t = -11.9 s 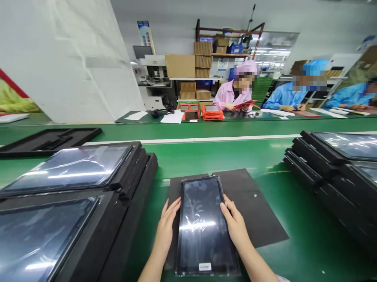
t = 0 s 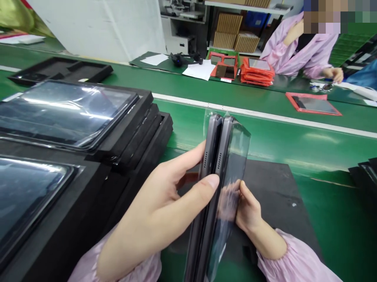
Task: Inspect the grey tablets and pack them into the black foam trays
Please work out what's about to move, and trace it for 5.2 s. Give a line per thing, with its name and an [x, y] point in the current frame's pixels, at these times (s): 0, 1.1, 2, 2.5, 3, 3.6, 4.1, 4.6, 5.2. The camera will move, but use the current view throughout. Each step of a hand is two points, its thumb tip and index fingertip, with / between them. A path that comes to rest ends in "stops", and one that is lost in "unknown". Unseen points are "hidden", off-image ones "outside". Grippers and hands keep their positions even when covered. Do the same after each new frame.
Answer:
grey tablet in protective film: [223, 200] [222, 199] [204, 215] [178, 221] [174, 207] [177, 208] [179, 211] [172, 212] [171, 212]
grey tablet in protective film: [201, 200] [203, 201] [182, 217] [168, 224] [166, 210] [171, 210] [173, 213] [166, 214] [165, 215]
left hand: [231, 173]/[239, 140] [223, 169]/[232, 129] [171, 120]/[211, 140] [157, 112]/[180, 162] [161, 111]/[180, 158] [157, 108]/[176, 160] [149, 103]/[171, 164] [152, 104]/[170, 163] [150, 101]/[172, 165]
right hand: [241, 181]/[229, 186] [238, 181]/[230, 185] [216, 193]/[212, 204] [201, 181]/[207, 163] [174, 195]/[174, 140] [176, 185]/[169, 140] [182, 180]/[172, 141] [170, 200]/[165, 141] [165, 206]/[170, 142]

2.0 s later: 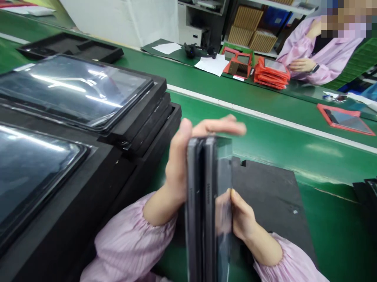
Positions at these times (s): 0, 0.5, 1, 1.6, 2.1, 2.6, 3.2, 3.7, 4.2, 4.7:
grey tablet in protective film: [217, 211] [192, 215] [190, 200] [196, 202] [198, 205] [194, 206] [194, 206] [195, 206] [197, 207] [197, 209]
grey tablet in protective film: [194, 211] [182, 216] [182, 202] [190, 204] [192, 206] [187, 207] [187, 207] [188, 208] [191, 208] [190, 210]
left hand: [197, 110]/[240, 136] [180, 101]/[197, 156] [183, 100]/[197, 152] [185, 96]/[193, 153] [182, 88]/[188, 157] [183, 90]/[187, 155] [182, 86]/[190, 158] [183, 87]/[189, 158] stops
right hand: [226, 191]/[218, 202] [214, 177]/[221, 160] [192, 188]/[194, 132] [196, 178]/[191, 131] [198, 174]/[194, 133] [193, 193]/[188, 132] [188, 199]/[192, 133] [189, 197]/[190, 133] [193, 198]/[193, 134] [195, 202]/[192, 134]

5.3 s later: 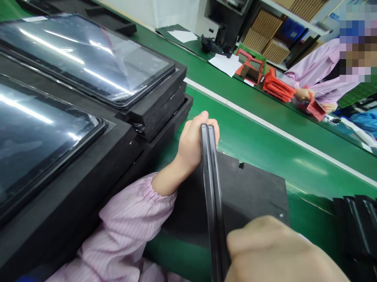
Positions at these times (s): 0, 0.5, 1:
grey tablet in protective film: [217, 204] [219, 207] [221, 212]
grey tablet in protective film: [210, 204] [211, 207] [213, 212]
left hand: [203, 91]/[217, 147] [197, 94]/[216, 144] [197, 96]/[213, 142]

